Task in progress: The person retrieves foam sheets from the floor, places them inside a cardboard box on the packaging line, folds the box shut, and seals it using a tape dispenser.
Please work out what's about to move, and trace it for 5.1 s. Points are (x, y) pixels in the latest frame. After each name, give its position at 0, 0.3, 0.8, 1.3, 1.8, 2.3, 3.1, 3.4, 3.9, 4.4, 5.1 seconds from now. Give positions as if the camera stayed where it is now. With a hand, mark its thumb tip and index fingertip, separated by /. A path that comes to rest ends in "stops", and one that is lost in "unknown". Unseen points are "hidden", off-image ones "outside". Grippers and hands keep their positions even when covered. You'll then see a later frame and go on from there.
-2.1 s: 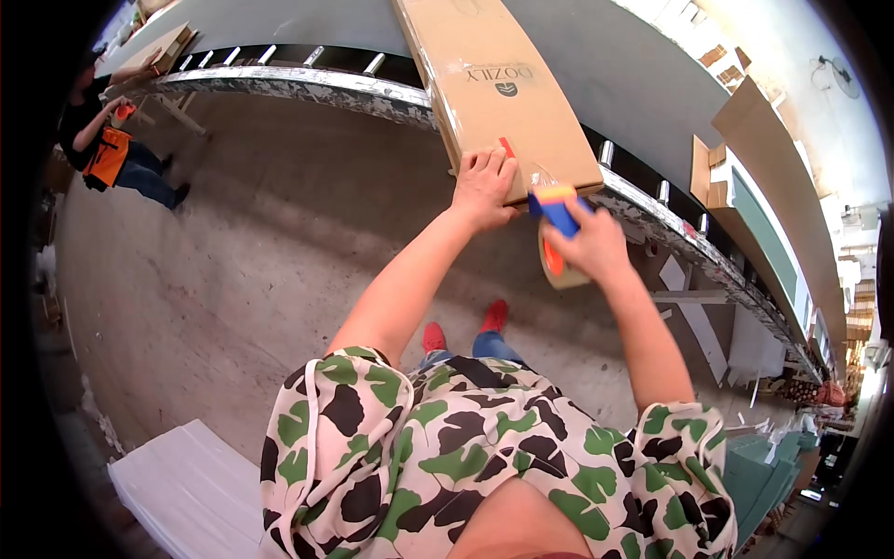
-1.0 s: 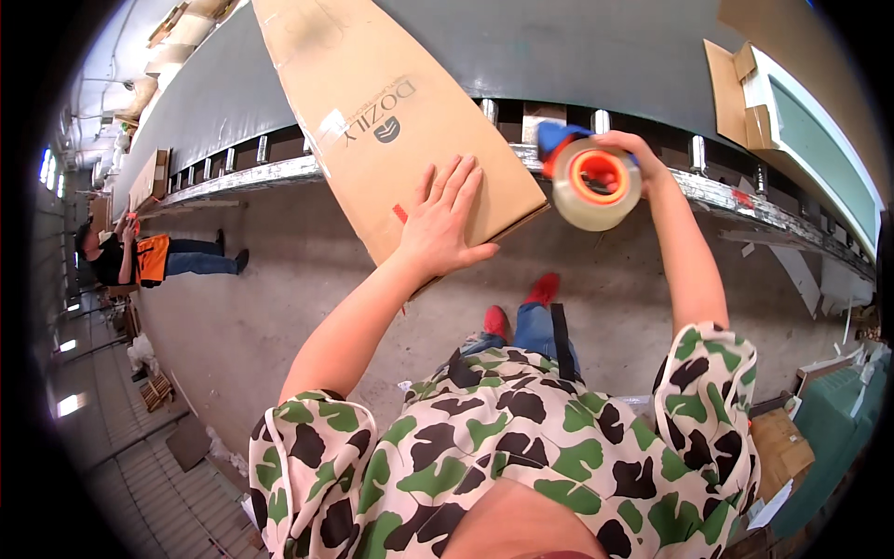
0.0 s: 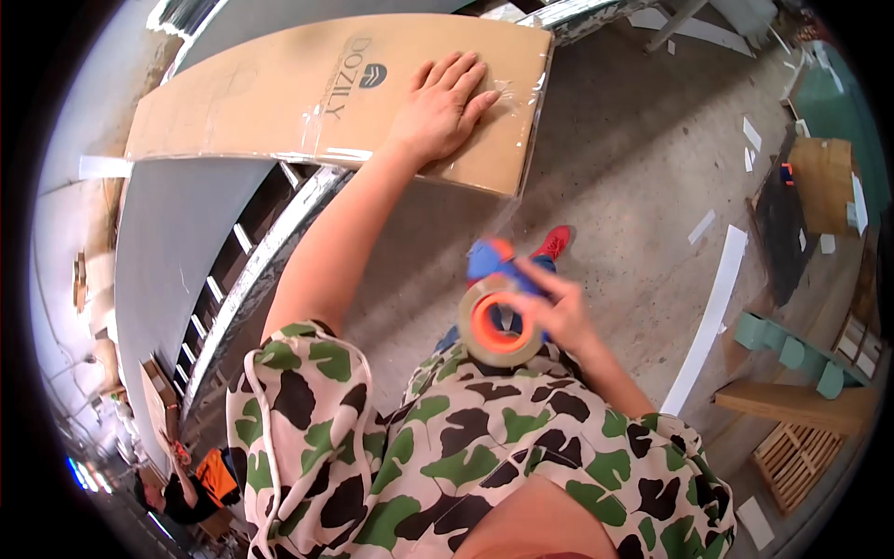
blue and orange tape dispenser: (500, 310) (453, 250) (507, 256) (460, 281) (598, 223) (535, 87) (512, 264) (578, 197) (328, 216) (214, 168) (156, 208)
long Dozily cardboard box: (286, 91) (290, 95) (276, 103) (265, 113) (267, 104) (269, 102) (256, 126) (223, 169) (197, 224) (187, 182) (181, 164)
left hand: (489, 101)/(479, 64) (484, 114)/(471, 70) (412, 200)/(448, 127) (458, 212)/(483, 197) (519, 98)/(514, 50) (489, 158)/(462, 129) (459, 154)/(434, 146) (443, 127)/(401, 156) (425, 339)/(419, 333) (268, 290)/(270, 285) (169, 174)/(170, 177)
right hand: (519, 301)/(520, 263) (464, 225)/(451, 221) (527, 250)/(523, 216) (468, 267)/(459, 245) (618, 209)/(594, 200) (534, 52)/(514, 61) (503, 245)/(482, 250) (582, 177)/(564, 171) (372, 138)/(364, 132) (219, 138)/(226, 134) (224, 254)/(211, 213)

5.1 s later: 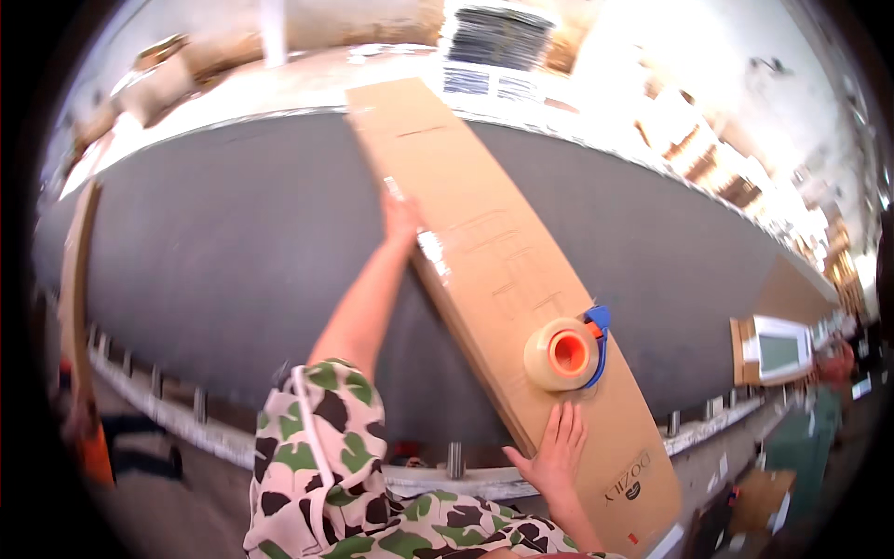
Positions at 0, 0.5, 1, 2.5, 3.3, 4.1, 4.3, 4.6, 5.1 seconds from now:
long Dozily cardboard box: (500, 273) (475, 315) (435, 330) (480, 434) (513, 516) (490, 545) (465, 551) (456, 531) (455, 447)
right hand: (514, 447)/(555, 409) (492, 476)/(527, 446) (520, 473)/(536, 437) (396, 537)/(416, 524) outside/(499, 547) outside outside outside (496, 550)/(503, 537)

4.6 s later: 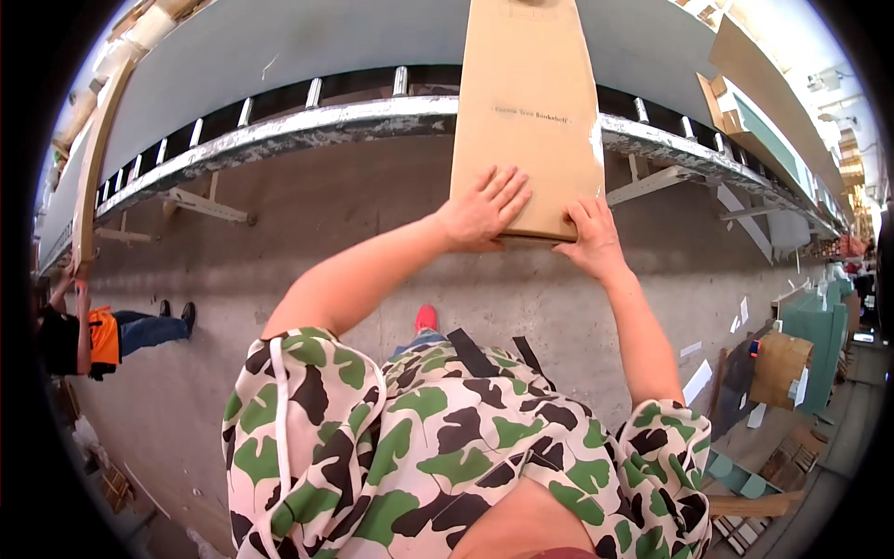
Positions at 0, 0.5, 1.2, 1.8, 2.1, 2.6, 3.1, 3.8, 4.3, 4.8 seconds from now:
blue and orange tape dispenser: (531, 3) (531, 3) (529, 10) (575, 243) (514, 187) (490, 249) (560, 219) (548, 254) (497, 238) (496, 225)
long Dozily cardboard box: (527, 49) (517, 24) (523, 37) (487, 15) (484, 19) (476, 21) (468, 31) (533, 25) (540, 42) (565, 62)
left hand: (500, 249)/(526, 190) (522, 220)/(542, 180) (514, 212)/(532, 179) (475, 208)/(502, 153) (471, 209)/(482, 140) (460, 205)/(512, 164) (377, 134)/(393, 138) (567, 161)/(575, 135) (516, 162)/(574, 140) (533, 180)/(589, 169)
right hand: (566, 246)/(570, 211) (563, 158)/(566, 137) (548, 4)/outside (596, 248)/(586, 234) (499, 178)/(531, 157) (483, 224)/(502, 228) (585, 205)/(564, 195) (574, 263)/(578, 242) (524, 239)/(520, 223) (511, 227)/(518, 213)

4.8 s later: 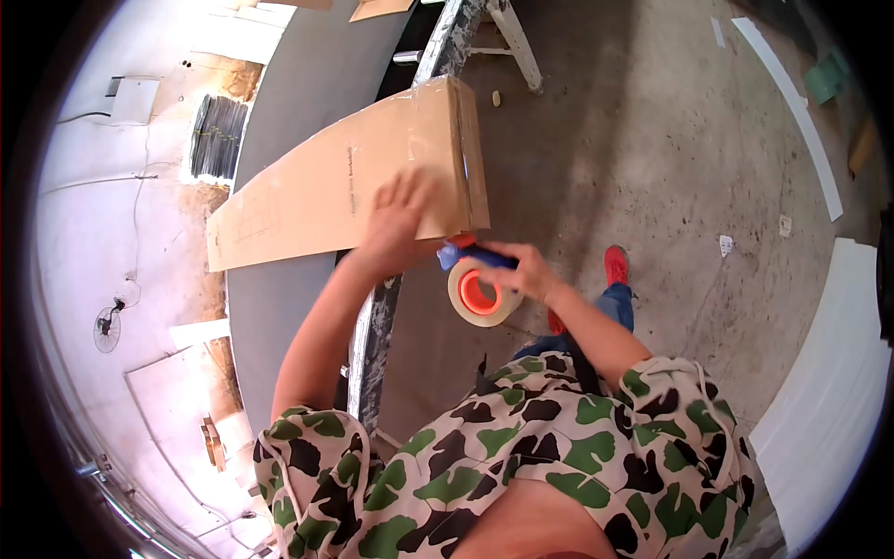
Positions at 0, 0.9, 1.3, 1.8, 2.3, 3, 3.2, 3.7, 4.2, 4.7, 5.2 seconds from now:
blue and orange tape dispenser: (481, 285) (490, 92) (531, 145) (546, 176) (782, 271) (822, 340) (833, 342) (865, 365) hidden hidden hidden
long Dozily cardboard box: (307, 203) (300, 269) (301, 298) (296, 295) hidden hidden hidden hidden hidden hidden hidden
left hand: (439, 240)/(434, 176) (431, 133)/(407, 115) (432, 169)/(403, 148) (435, 209)/(412, 196) (503, 181)/(489, 149) (802, 262)/(801, 237) (823, 236)/(818, 216) unknown
right hand: (484, 277)/(480, 250) (485, 64)/(477, 81) (531, 135)/(499, 138) (536, 175)/(517, 168) (792, 292)/(788, 268) (821, 363)/(822, 331) (829, 365)/(831, 335) (863, 381)/(867, 347) unknown

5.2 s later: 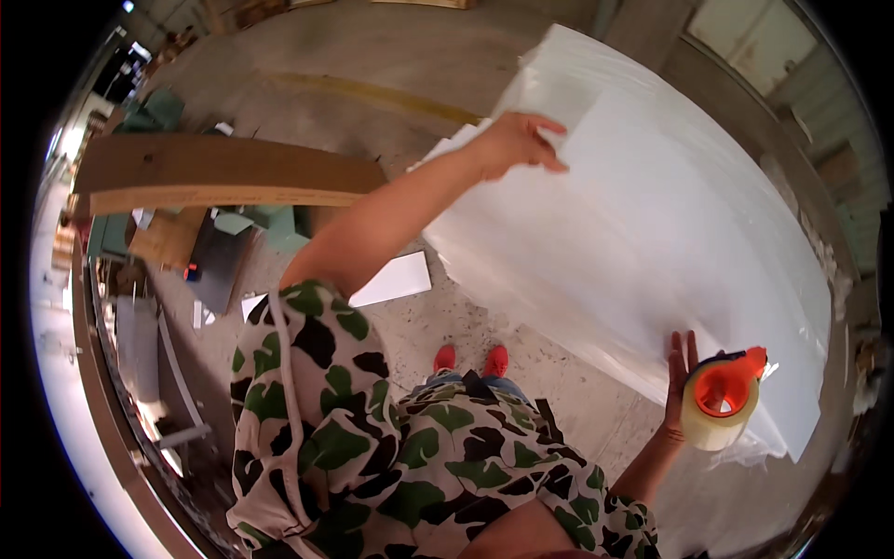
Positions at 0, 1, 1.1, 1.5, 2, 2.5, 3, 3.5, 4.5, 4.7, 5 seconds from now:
blue and orange tape dispenser: (722, 395) (706, 350) (704, 349) (705, 345) (522, 440) (158, 453) (167, 482) outside outside (171, 506) (177, 416)
long white foam sheet: (684, 259) (668, 235) (674, 233) (682, 225) outside (116, 255) (141, 427) (183, 551) outside stops
long white foam sheet: hidden (555, 299) (561, 301) (596, 300) (504, 240) (216, 483) (280, 468) (266, 505) (208, 503) (183, 463) (158, 447)
long white foam sheet: hidden (563, 290) (569, 291) (606, 294) (519, 211) (208, 482) (268, 477) (257, 518) (204, 521) (173, 474) (161, 464)
left hand: (561, 169)/(564, 138) (421, 215)/(412, 168) (433, 221)/(434, 181) (443, 223)/(445, 198) (267, 87)/(261, 24) (174, 490)/(162, 485) outside outside outside (249, 556)/(252, 557) (205, 531)/(208, 531)
right hand: (724, 389)/(721, 348) (702, 345)/(720, 325) (702, 338)/(725, 323) (673, 314)/(715, 303) (513, 302)/(533, 239) (191, 437)/(187, 408) (156, 477)/(164, 482) outside outside (169, 508)/(173, 507) (183, 429)/(182, 420)

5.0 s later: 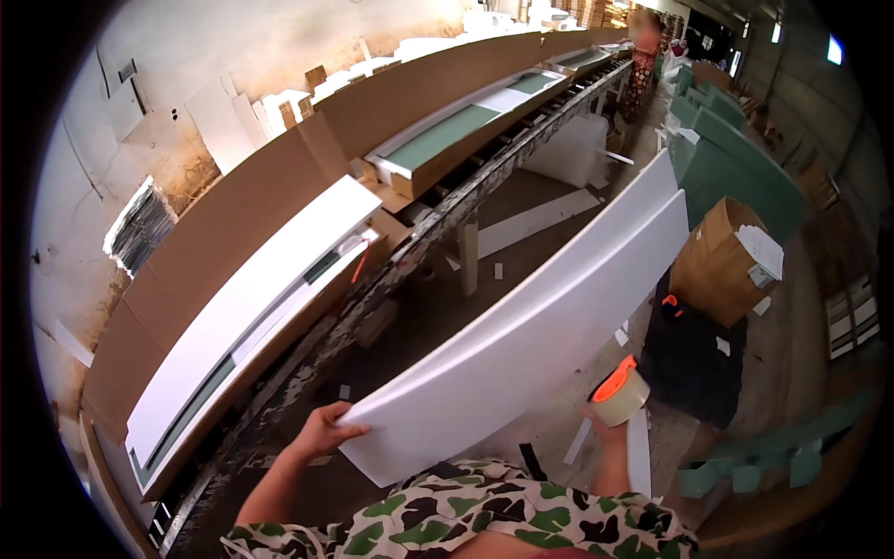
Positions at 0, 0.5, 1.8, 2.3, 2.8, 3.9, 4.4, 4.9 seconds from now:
blue and orange tape dispenser: (616, 391) (600, 210) (618, 109) (592, 75) (584, 73) (554, 83) (541, 84) (546, 76)
long white foam sheet: (538, 286) (528, 139) (492, 119) (482, 155) (507, 142) (482, 139) (485, 123) (490, 127)
long white foam sheet: (545, 342) (556, 175) (572, 107) (557, 80) (565, 61) (558, 53) stops
left hand: (368, 431)/(360, 421) (427, 262)/(420, 264) (488, 118)/(467, 109) (466, 123)/(447, 116) (505, 112)/(496, 107) (498, 123)/(483, 117) (506, 107)/(492, 101) (514, 109)/(499, 104)
right hand: (595, 403)/(598, 386) (604, 205)/(595, 199) (619, 109)/(614, 107) (595, 74)/(590, 74) (587, 73)/(585, 75) (554, 79)/(554, 82) (543, 81)/(540, 84) (549, 74)/(552, 77)

